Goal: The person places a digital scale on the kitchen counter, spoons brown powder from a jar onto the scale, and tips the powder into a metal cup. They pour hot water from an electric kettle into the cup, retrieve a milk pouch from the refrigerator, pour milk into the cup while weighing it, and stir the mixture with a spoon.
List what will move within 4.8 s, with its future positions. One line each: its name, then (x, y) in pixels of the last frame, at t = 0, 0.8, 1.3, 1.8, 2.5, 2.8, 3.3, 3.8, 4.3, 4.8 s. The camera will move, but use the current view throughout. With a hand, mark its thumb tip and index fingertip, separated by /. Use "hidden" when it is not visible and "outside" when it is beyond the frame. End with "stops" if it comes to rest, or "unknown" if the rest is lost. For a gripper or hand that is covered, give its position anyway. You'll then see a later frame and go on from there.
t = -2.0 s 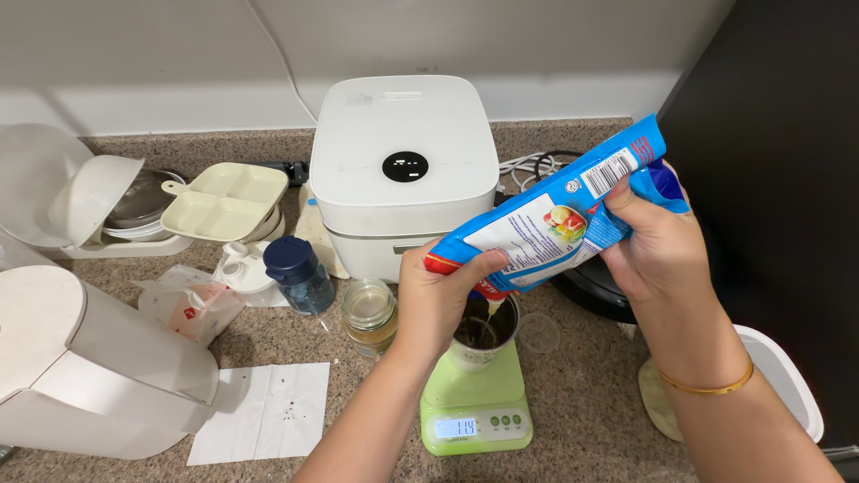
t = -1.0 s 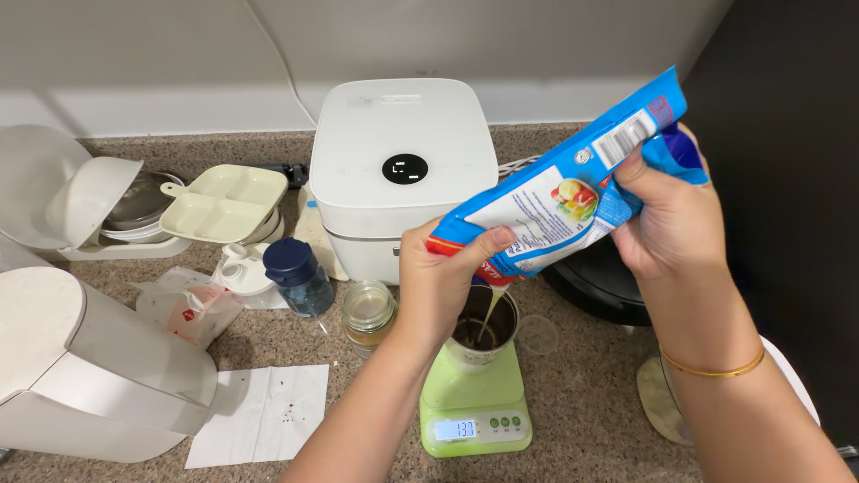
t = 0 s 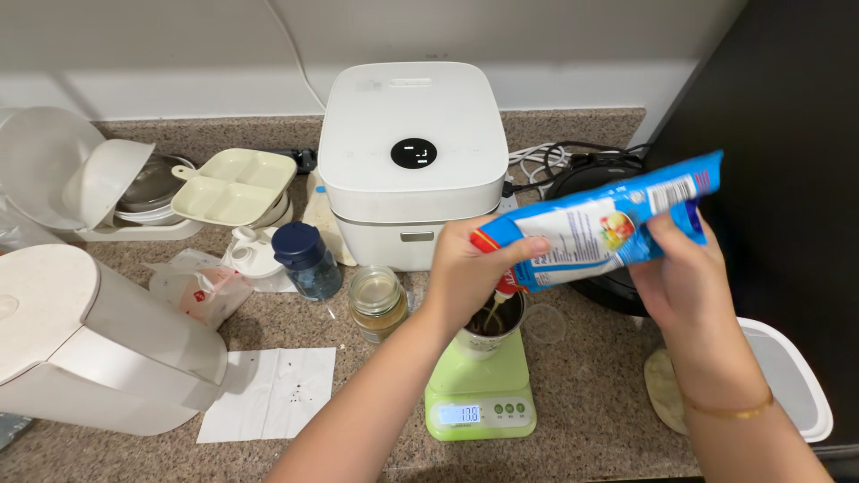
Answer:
blue condensed milk pouch: (591, 228) (628, 268) (625, 271) (630, 274) (645, 271) (647, 268) (626, 276) (626, 274) (634, 277) (635, 273)
left hand: (544, 244)/(543, 238) (581, 278)/(574, 248) (532, 297)/(516, 278) (540, 291)/(520, 268) (556, 281)/(542, 252) (555, 283)/(538, 252) (556, 261)/(547, 254) (544, 286)/(522, 267) (548, 278)/(527, 260) (546, 283)/(530, 259)
right hand: (652, 204)/(641, 185) (560, 287)/(556, 256) (560, 287)/(559, 261) (565, 278)/(562, 256) (580, 270)/(569, 253) (587, 273)/(573, 251) (563, 272)/(560, 249) (565, 273)/(563, 249) (569, 268)/(562, 248) (577, 269)/(567, 248)

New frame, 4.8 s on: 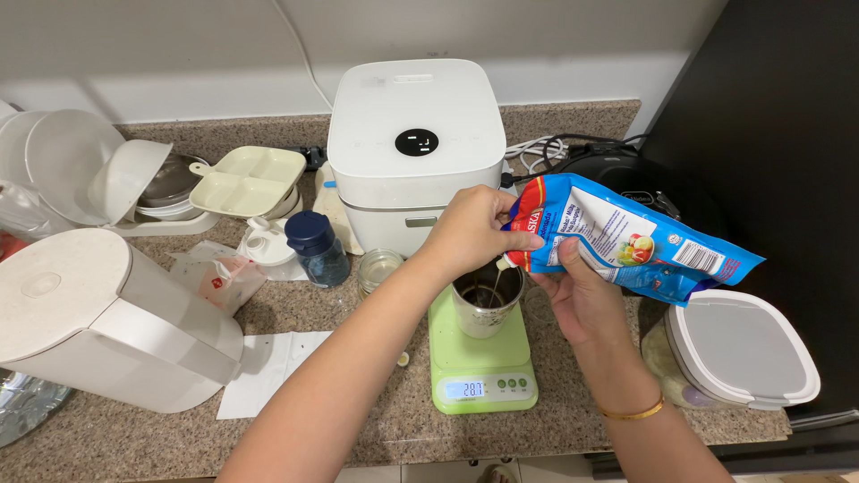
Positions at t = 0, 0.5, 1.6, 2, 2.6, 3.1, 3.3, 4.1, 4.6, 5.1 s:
blue condensed milk pouch: (621, 239) (597, 251) (587, 275) (600, 264) (594, 272) (590, 271) (596, 271) (593, 275) (580, 277) (556, 288)
small white pouch cap: (403, 358) (403, 358) (403, 358) (403, 358) (403, 352) (425, 317) (450, 287) (487, 260) (484, 251) (489, 237)
left hand: (537, 250)/(523, 230) (569, 233)/(543, 228) (456, 256)/(433, 262) (407, 381)/(389, 338) (412, 369)/(397, 337) (435, 330)/(428, 303) (457, 302)/(450, 278) (489, 274)/(484, 246) (479, 258)/(486, 234) (475, 228)/(487, 213)
right hand: (567, 238)/(559, 221) (565, 290)/(536, 311) (606, 240)/(598, 232) (620, 227)/(613, 222) (615, 236)/(606, 231) (618, 234)/(609, 230) (624, 231)/(614, 225) (615, 236)/(606, 232) (610, 233)/(599, 228) (604, 243)/(589, 238)

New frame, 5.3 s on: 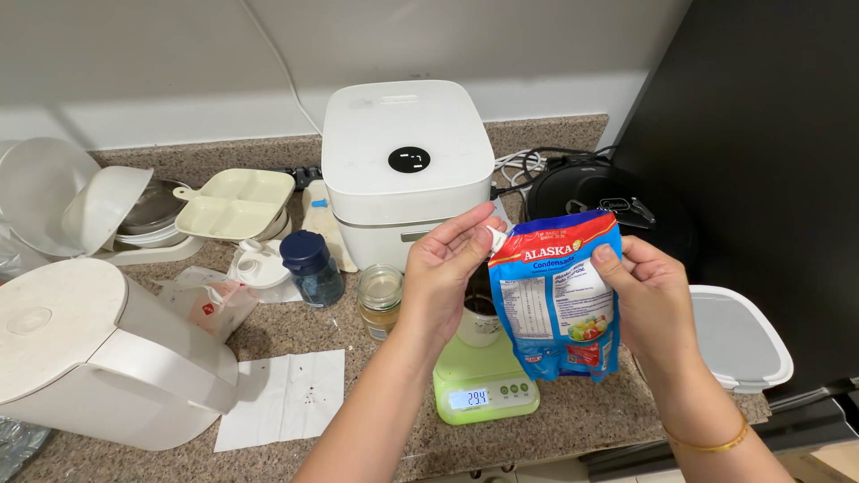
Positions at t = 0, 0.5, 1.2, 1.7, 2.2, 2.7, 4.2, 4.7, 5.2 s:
blue condensed milk pouch: (556, 295) (547, 322) (651, 340) (634, 306) (648, 295) (656, 298) stops
small white pouch cap: (495, 239) (507, 250) (637, 287) (625, 299) (677, 320) (689, 320) stops
metal cup: (479, 314) (479, 314) (479, 314) (479, 314) (479, 314) (479, 314) (513, 271) (518, 274) (520, 290)
metal spoon: (474, 273) (474, 273) (474, 273) (474, 273) (474, 273) (474, 273) (528, 260) (532, 270) (539, 283)
left hand: (486, 231)/(490, 209) (503, 242)/(510, 217) (620, 320)/(626, 321) (625, 318)/(627, 303) (663, 344)/(645, 292) (515, 349)/(508, 324) (537, 317)/(484, 265) (535, 323)/(485, 264) (531, 341)/(489, 271)
right hand: (601, 248)/(586, 249) (591, 277)/(574, 275) (837, 335)/(800, 330) (616, 386)/(657, 334) (630, 356)/(649, 323) (566, 290)/(571, 290) (523, 264)/(531, 267) (529, 275)/(535, 277) (537, 286)/(541, 286)

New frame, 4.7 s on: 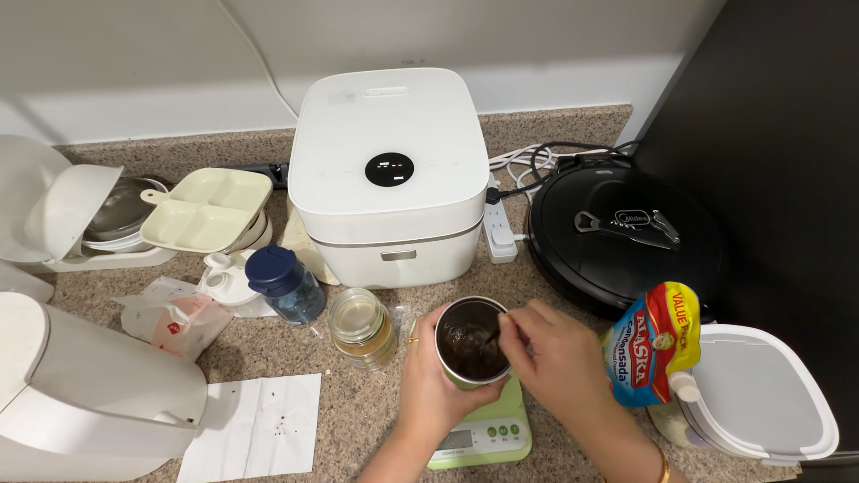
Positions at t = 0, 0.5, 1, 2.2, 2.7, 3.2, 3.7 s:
metal cup: (474, 343) (478, 360) (477, 364) (471, 362) (472, 363) stops
metal spoon: (490, 341) (497, 359) (495, 363) (487, 361) (483, 365) (478, 370) (477, 370)
left hand: (506, 378)/(452, 307) (501, 399)/(455, 317) (501, 402)/(459, 321) (502, 398)/(450, 321) (502, 401)/(449, 322) stops
right hand: (500, 325)/(507, 326) (507, 342)/(512, 341) (510, 351)/(515, 348) (504, 350)/(508, 351) (500, 351)/(506, 354) stops

